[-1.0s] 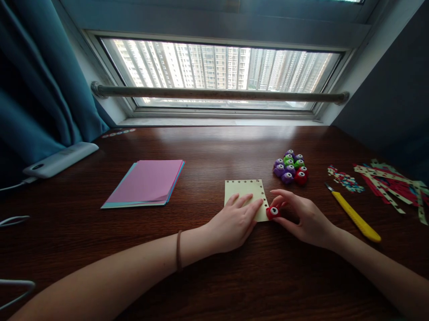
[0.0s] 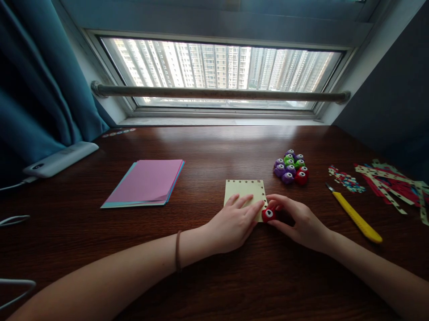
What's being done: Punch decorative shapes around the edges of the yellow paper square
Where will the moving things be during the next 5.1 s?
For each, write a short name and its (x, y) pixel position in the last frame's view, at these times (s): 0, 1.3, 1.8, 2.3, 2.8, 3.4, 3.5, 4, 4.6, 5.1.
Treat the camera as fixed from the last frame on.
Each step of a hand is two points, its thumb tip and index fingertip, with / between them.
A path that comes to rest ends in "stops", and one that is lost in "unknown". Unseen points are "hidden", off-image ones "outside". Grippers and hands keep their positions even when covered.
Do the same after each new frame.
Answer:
red craft punch: (267, 216) (274, 215) (274, 210) (271, 212) (270, 216) (284, 203) (285, 203) (276, 206) (270, 222) (266, 223)
small yellow paper scrap: hidden hidden hidden hidden hidden hidden hidden (275, 206) (267, 227) (269, 224)
left hand: (257, 222)/(266, 204) (257, 222)/(266, 204) (259, 225)/(263, 201) (253, 221)/(255, 224) (254, 225)/(255, 227) (253, 221)/(254, 221) (254, 221)/(254, 218) (260, 224)/(257, 218) (270, 237)/(276, 219) (272, 240)/(263, 220)
right hand: (275, 220)/(269, 198) (278, 220)/(271, 198) (277, 214)/(275, 192) (276, 217)/(276, 193) (276, 220)/(274, 197) (290, 198)/(283, 188) (292, 198)/(284, 188) (286, 205)/(276, 196) (279, 222)/(265, 210) (281, 231)/(277, 227)

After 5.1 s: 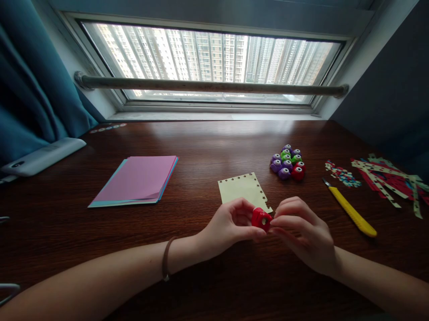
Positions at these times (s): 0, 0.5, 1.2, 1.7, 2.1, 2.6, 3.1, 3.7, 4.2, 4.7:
red craft punch: (261, 220) (261, 223) (261, 218) (254, 210) (243, 217) (242, 225) stops
small yellow paper scrap: (264, 221) (268, 226) (273, 228) (274, 207) (265, 223) (263, 223) (265, 229) (264, 218) hidden hidden
left hand: (268, 238)/(258, 217) (271, 242)/(255, 220) (269, 236)/(264, 215) (262, 221)/(258, 204) (265, 230)/(255, 220) (265, 229)/(262, 236) (265, 233)/(261, 239) (265, 225)/(265, 230) (265, 223)/(261, 230) (264, 223)/(261, 230)
right hand: (277, 229)/(272, 225) (277, 231)/(270, 226) (283, 228)/(279, 232) (278, 204)/(276, 208) (269, 219)/(274, 211) (266, 227)/(273, 216) (268, 232)/(272, 214) (274, 215)/(270, 202) (321, 159)/(325, 155) (351, 161)/(361, 163)

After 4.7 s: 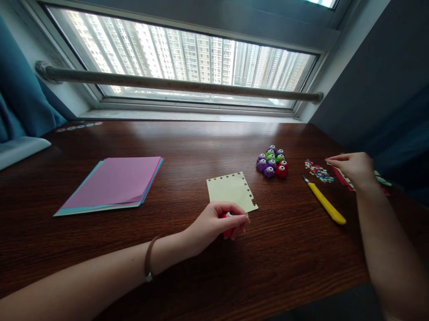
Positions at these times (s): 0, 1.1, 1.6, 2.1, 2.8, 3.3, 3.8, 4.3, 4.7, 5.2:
red craft punch: (228, 223) (228, 226) (232, 210) (242, 217) (245, 224) (245, 218) (246, 221) (247, 222) (250, 217) (250, 218)
left hand: (249, 218)/(247, 226) (249, 226)/(253, 226) (244, 228)/(247, 196) (248, 231)/(248, 216) (250, 239)/(251, 230) (248, 215)/(251, 225) (250, 215)/(253, 227) (249, 216)/(253, 227) (251, 233)/(253, 218) (251, 224)/(253, 223)
right hand: (325, 159)/(332, 161) (273, 183)/(274, 183) unknown

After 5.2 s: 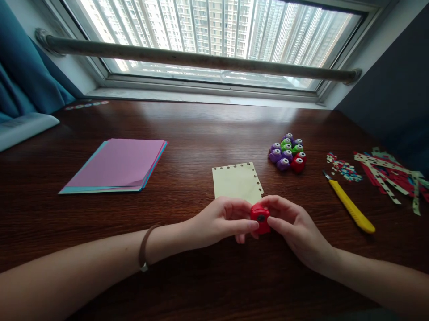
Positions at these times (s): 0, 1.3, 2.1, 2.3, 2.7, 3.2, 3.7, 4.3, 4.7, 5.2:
red craft punch: (260, 218) (266, 248) (266, 248) (266, 248) (267, 246) (267, 245) (267, 249) (271, 242) (268, 218) (295, 170)
left hand: (261, 226)/(263, 224) (267, 253)/(256, 257) (267, 254)/(256, 257) (265, 254)/(258, 258) (266, 251)/(257, 259) (267, 253)/(255, 257) (269, 260)/(255, 257) (268, 260)/(269, 262) (269, 253)/(277, 250) (268, 281)/(273, 265)
right hand: (264, 218)/(260, 208) (270, 245)/(272, 258) (270, 245)/(267, 257) (271, 244)/(269, 257) (270, 240)/(273, 255) (269, 239)/(272, 255) (270, 247)/(271, 260) (279, 258)/(265, 222) (275, 223)/(273, 207) (293, 171)/(293, 168)

